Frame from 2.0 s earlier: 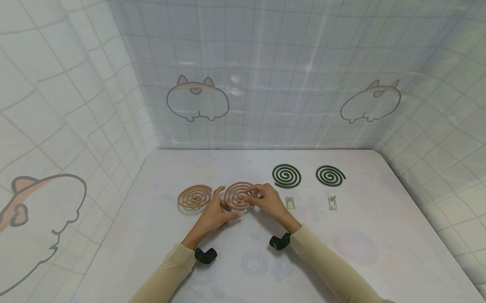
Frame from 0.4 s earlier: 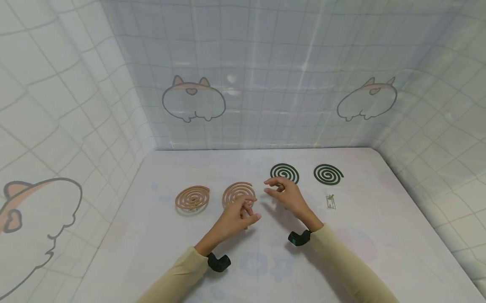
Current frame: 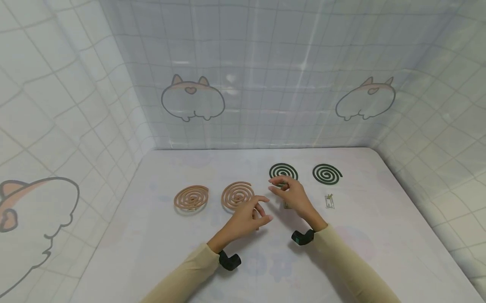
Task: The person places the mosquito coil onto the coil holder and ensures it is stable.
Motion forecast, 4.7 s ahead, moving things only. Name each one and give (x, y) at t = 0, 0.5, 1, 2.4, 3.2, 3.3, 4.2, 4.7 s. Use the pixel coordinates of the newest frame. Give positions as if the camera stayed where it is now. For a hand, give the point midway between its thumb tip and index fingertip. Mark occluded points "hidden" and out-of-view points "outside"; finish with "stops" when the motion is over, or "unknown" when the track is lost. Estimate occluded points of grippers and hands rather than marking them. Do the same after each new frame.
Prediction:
left hand: (265, 211) (276, 208) (281, 203) stops
right hand: (263, 185) (269, 183) (276, 179) (284, 174) (285, 172) (285, 172) (286, 171) (282, 169)

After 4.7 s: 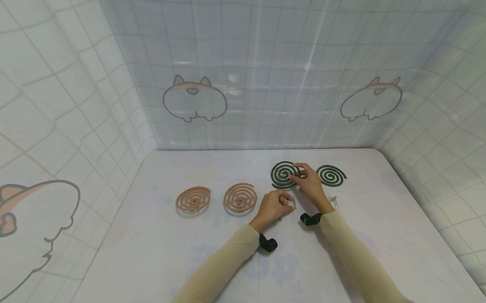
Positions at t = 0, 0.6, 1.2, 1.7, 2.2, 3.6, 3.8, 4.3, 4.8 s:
dark green spiral mosquito coil: (286, 175) (283, 175) (286, 174) (287, 173) (288, 176) (289, 185) (290, 187) (290, 190) (292, 195)
right hand: (285, 171) (282, 173) (286, 171) (288, 170) (289, 173) (292, 182) (293, 184) (293, 190) (293, 196)

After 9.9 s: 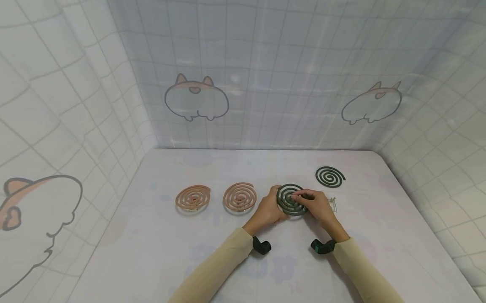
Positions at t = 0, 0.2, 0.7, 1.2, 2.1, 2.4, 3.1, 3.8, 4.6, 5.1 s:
right hand: (288, 197) (288, 197) (288, 197) (289, 197) (293, 195) (294, 194) (293, 194) (291, 194) (292, 193) (295, 191)

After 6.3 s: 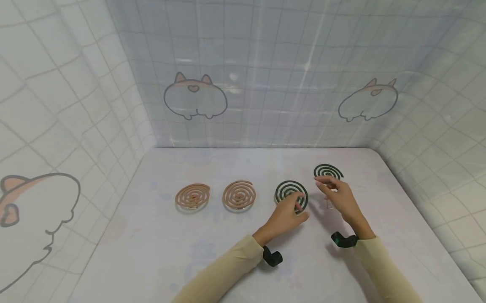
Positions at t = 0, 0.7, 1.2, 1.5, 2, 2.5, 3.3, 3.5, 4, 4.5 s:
left hand: (301, 205) (318, 208) (323, 205) (325, 203) stops
right hand: (311, 182) (323, 178) (330, 176) (333, 174) stops

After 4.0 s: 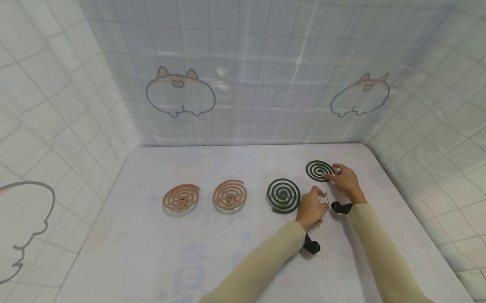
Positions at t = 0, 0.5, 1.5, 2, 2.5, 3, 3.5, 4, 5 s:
dark green spiral mosquito coil: (320, 171) (322, 170) (323, 170) (325, 172) (329, 173) (329, 177) (328, 182) (329, 185) (329, 189)
right hand: (324, 171) (326, 170) (325, 169) (327, 169) (332, 171) (334, 177) (332, 182) (332, 185) (329, 191)

